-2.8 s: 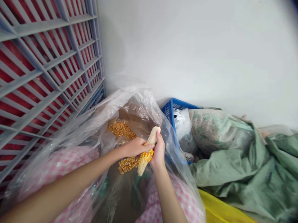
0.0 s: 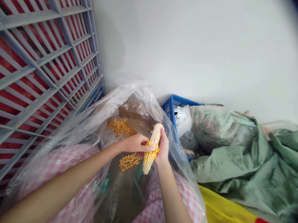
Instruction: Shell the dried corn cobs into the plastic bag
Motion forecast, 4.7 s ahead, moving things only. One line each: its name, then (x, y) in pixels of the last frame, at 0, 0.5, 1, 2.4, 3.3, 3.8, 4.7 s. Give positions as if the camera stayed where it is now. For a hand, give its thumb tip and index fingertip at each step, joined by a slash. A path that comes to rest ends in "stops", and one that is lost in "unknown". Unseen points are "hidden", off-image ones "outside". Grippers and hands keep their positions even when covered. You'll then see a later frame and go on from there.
partly shelled corn cob: hidden hidden hidden (156, 147) (148, 146) (134, 124) (139, 129)
left hand: (155, 151)/(147, 152) (155, 145)/(151, 152) (154, 146)/(148, 153) (151, 146)/(152, 144) (153, 135)/(155, 137) (133, 113)/(140, 117) (129, 107)/(147, 120)

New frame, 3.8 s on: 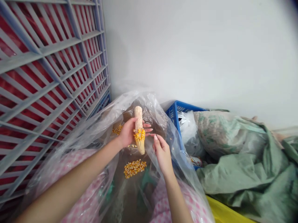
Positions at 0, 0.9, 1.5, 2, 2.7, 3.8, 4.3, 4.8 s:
partly shelled corn cob: (139, 130) (144, 135) (154, 169) (169, 167) (160, 161) (159, 163) (170, 174) (167, 174)
green-handled screwdriver: (153, 136) (154, 137) hidden hidden (173, 136) (173, 136) (181, 134) (175, 135)
left hand: (139, 119)/(145, 123) (135, 114)/(151, 126) (144, 129)/(165, 160) (129, 134)/(155, 152) (121, 131)/(155, 154) (111, 128)/(150, 158) (114, 170)/(135, 181) (168, 195)/(160, 185)
right hand: (155, 137)/(150, 136) (157, 136)/(154, 137) (173, 141)/(163, 139) (184, 146)/(174, 141) (169, 145)/(165, 140) (168, 145)/(164, 140) (183, 142)/(170, 145) (174, 142)/(164, 144)

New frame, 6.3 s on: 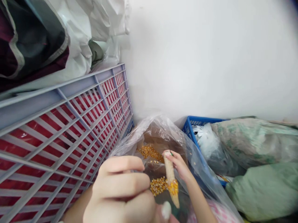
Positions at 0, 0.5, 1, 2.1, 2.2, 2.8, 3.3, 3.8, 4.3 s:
partly shelled corn cob: (171, 180) (156, 178) hidden hidden hidden outside stops
clear plastic bag: (158, 168) (158, 168) (158, 168) (158, 168) (158, 168) (159, 184) (156, 184) (159, 199) (162, 189)
green-handled screwdriver: (172, 154) (165, 167) hidden hidden hidden outside outside outside outside
right hand: (165, 154)/(163, 155) (159, 171)/(159, 167) unknown

